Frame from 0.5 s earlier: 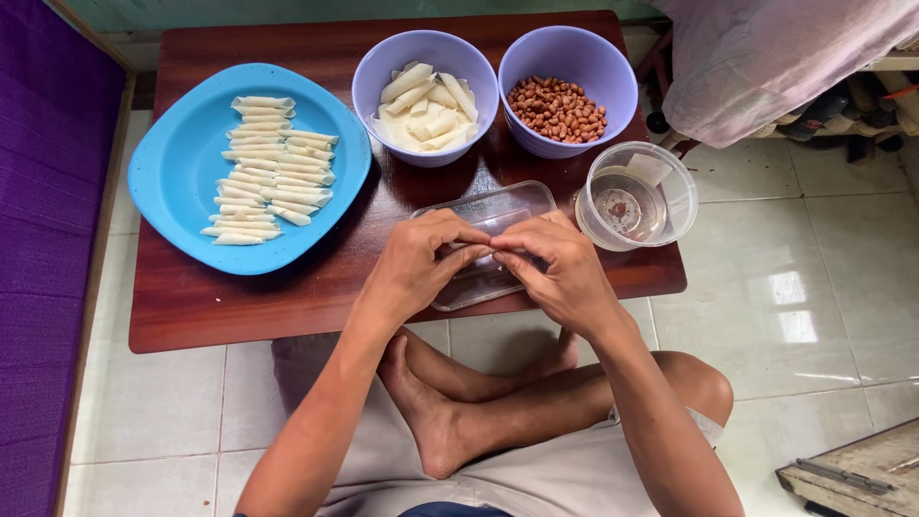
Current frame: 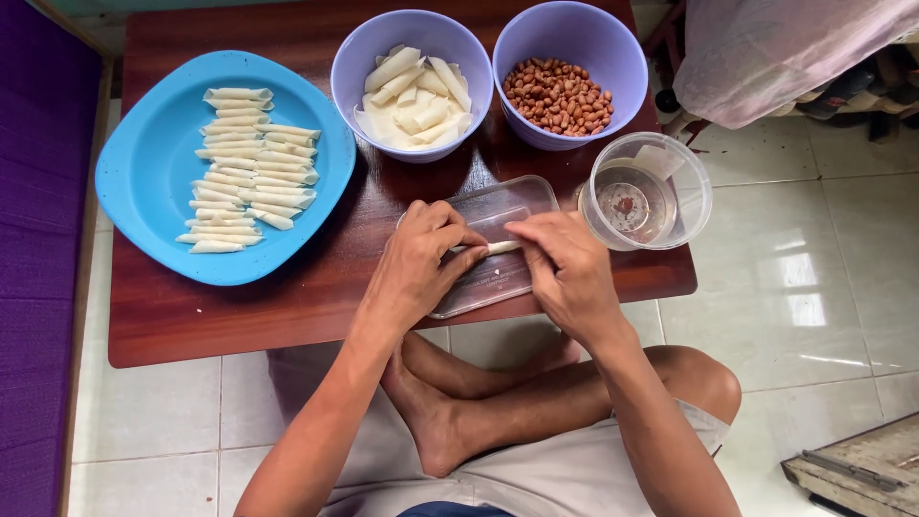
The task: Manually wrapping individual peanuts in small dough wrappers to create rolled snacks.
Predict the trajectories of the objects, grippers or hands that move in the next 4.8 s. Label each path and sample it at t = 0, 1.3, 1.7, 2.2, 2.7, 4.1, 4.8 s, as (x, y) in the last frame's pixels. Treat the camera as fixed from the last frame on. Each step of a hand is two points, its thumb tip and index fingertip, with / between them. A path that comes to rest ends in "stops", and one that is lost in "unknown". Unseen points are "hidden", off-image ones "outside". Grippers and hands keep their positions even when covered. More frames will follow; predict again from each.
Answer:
rolled white dough snack: (498, 247) (444, 267) (354, 256) (247, 102) hidden (279, 123) (279, 123)
left hand: (483, 250)/(481, 246) (435, 269)/(440, 270) (345, 266)/(350, 261) (197, 134)/(195, 109) (234, 129)/(238, 102) (427, 138)/(427, 135) (433, 126)/(440, 112)
right hand: (521, 234)/(504, 231) (455, 272)/(445, 271) (371, 266)/(364, 265) (278, 89)/(284, 106) (279, 104)/(287, 116) (513, 143)/(475, 120) (507, 148)/(477, 139)

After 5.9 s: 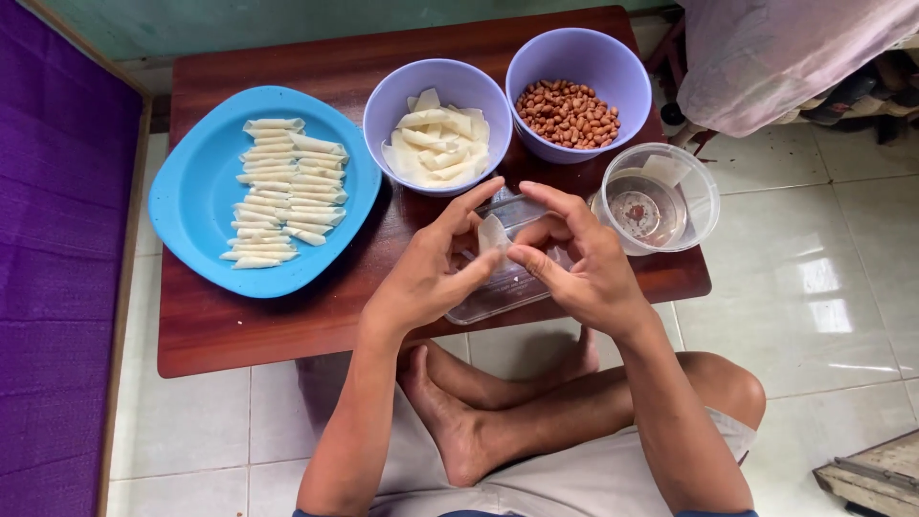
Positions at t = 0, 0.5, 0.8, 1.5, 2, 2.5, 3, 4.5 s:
flat white dough wrapper: (492, 236) (511, 252) (520, 257) (517, 260) (508, 249) (506, 250) (500, 248) (513, 231)
left hand: (495, 259)/(498, 182) (502, 241)/(502, 209) (502, 245)/(503, 207) (498, 243)/(513, 226) (508, 257)/(503, 213) (505, 256)/(502, 210) (507, 252)/(503, 203) (509, 255)/(516, 250)
right hand: (515, 254)/(524, 184) (533, 248)/(525, 227) (534, 243)/(535, 209) (531, 245)/(527, 221) (518, 237)/(523, 213) (525, 232)/(526, 210) (516, 235)/(522, 215) (523, 244)/(518, 237)

